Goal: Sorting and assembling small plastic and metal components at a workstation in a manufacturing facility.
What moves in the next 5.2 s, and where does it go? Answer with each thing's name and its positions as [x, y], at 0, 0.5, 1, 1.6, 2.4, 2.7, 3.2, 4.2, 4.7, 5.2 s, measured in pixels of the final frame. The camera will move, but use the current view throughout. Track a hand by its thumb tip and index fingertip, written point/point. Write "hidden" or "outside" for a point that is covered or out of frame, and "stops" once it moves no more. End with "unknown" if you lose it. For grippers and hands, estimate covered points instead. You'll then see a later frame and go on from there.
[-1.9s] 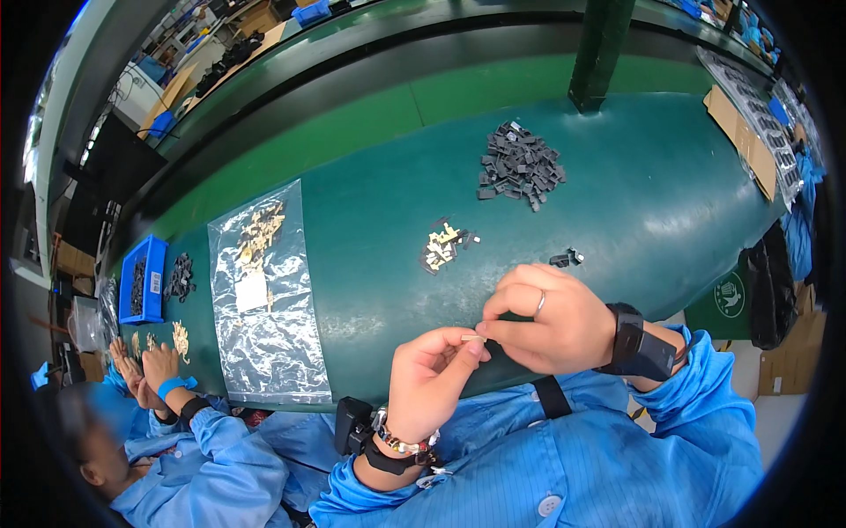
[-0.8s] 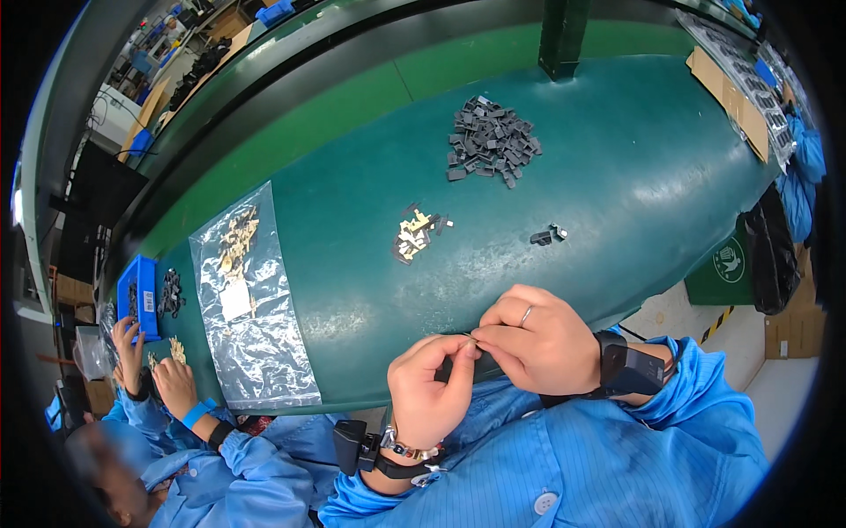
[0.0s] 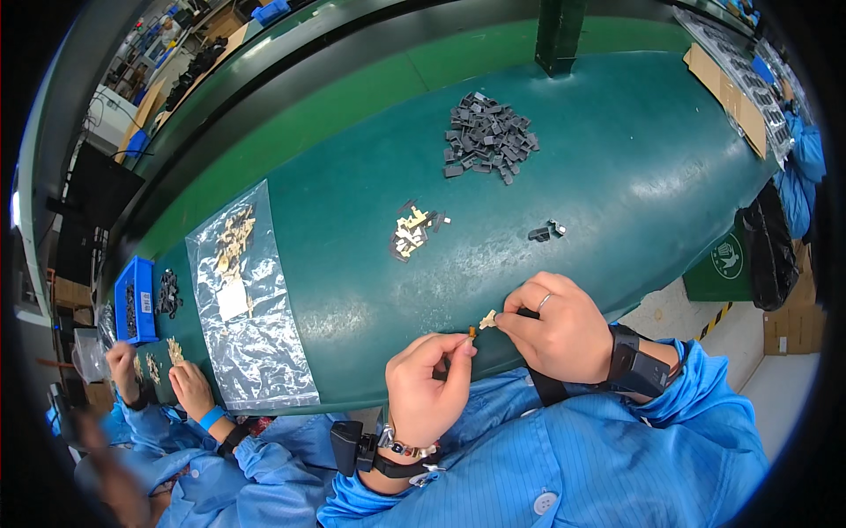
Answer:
small amber and black flex circuit: [472, 334] [470, 334] [470, 334] [484, 344] [498, 341] [520, 329] [513, 327] [485, 349] [480, 340] [475, 330]
left hand: [463, 342]/[466, 341] [461, 344]/[464, 342] [461, 344]/[464, 342] [471, 351]/[471, 349] [474, 351]/[476, 347] [470, 343]/[473, 335] [473, 341]/[472, 333] [480, 362]/[483, 345] [480, 339]/[464, 310] [480, 342]/[464, 312]
right hand: [517, 332]/[502, 324] [508, 331]/[500, 322] [507, 332]/[501, 322] [495, 351]/[488, 347] [512, 349]/[514, 349] [531, 337]/[531, 335] [527, 335]/[527, 335] [500, 349]/[497, 341] [543, 160]/[533, 130] [539, 158]/[524, 127]

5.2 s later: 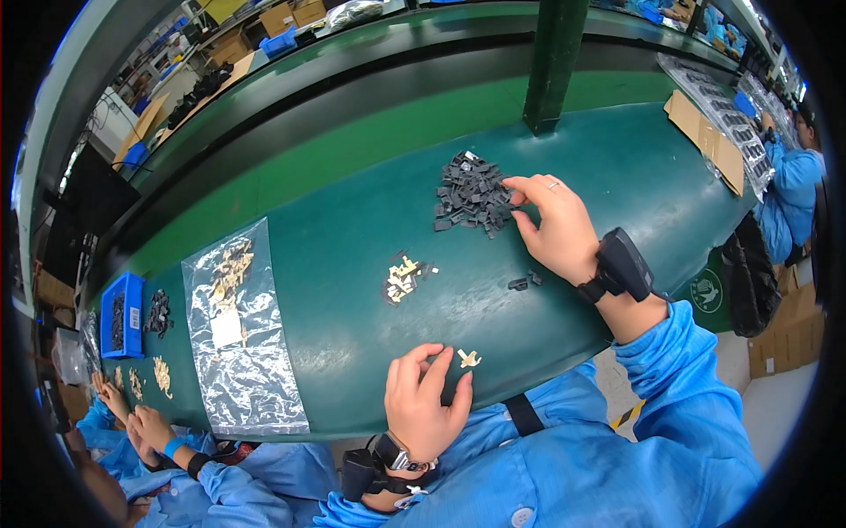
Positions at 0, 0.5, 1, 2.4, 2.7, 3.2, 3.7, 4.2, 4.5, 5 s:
small amber and black flex circuit: [459, 367] [454, 356] [446, 371] [442, 400] [447, 402] hidden hidden hidden hidden hidden
small black plastic housing: hidden hidden [435, 374] [435, 402] [446, 403] [524, 302] [530, 283] stops
left hand: [463, 380]/[448, 352] [448, 377]/[431, 344] [417, 383]/[422, 372] [432, 395]/[429, 390] [435, 398]/[433, 397] [425, 391]/[431, 379] [418, 390]/[428, 380] [378, 341]/[385, 319] [392, 308]/[377, 298] [380, 305]/[374, 308]
right hand: [522, 213]/[510, 185] [481, 351]/[460, 340] [453, 381]/[450, 378] [456, 391]/[460, 382] [458, 410]/[446, 392] [528, 317]/[527, 296] [534, 298]/[532, 278] [533, 298]/[527, 275] [539, 292]/[542, 261] [538, 291]/[540, 271]

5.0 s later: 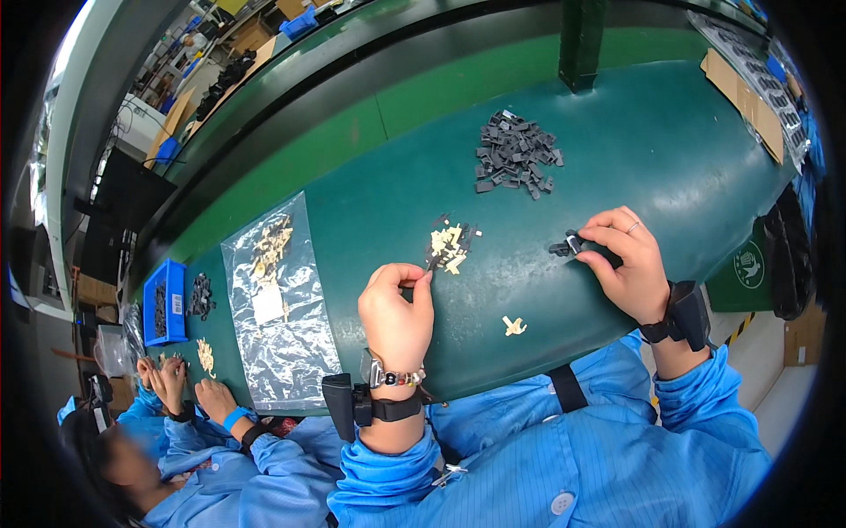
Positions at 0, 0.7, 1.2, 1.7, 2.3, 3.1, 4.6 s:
small flex circuit with cream backing: [431, 267] [457, 281] [455, 274] [439, 284] [441, 308] [466, 319] [504, 338]
left hand: [422, 273]/[416, 276] [453, 295]/[458, 293] [445, 293]/[442, 279] [435, 293]/[438, 285] [441, 319]/[443, 310] [453, 327]/[454, 323] [486, 343]/[486, 336]
right hand: [585, 256]/[586, 234] [466, 281]/[459, 277] [467, 271]/[456, 267] [457, 295]/[446, 284] [456, 310]/[443, 303] [487, 317]/[482, 313] [521, 342]/[520, 339]

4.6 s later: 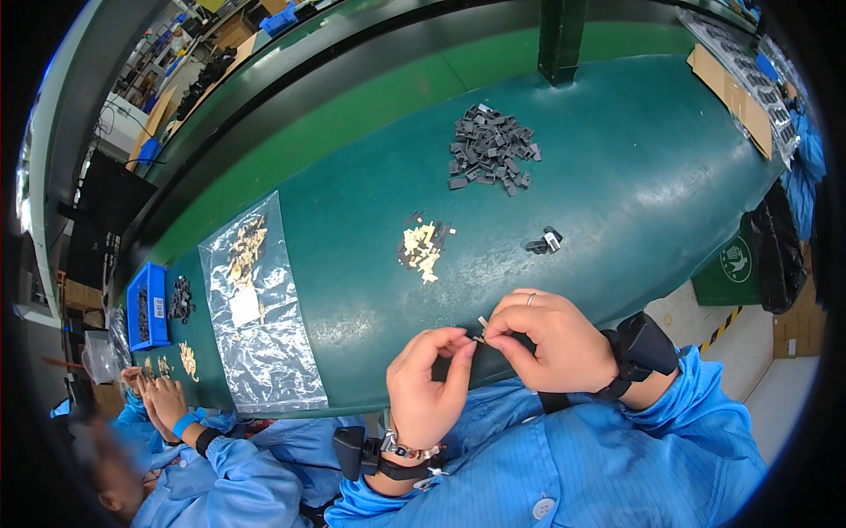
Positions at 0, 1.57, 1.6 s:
small flex circuit with cream backing: [480, 338] [511, 323] [510, 324]
left hand: [462, 343]/[462, 337] [478, 344]/[481, 333] [479, 344]/[481, 333]
right hand: [498, 342]/[496, 340] [528, 325]/[523, 323] [528, 325]/[522, 323]

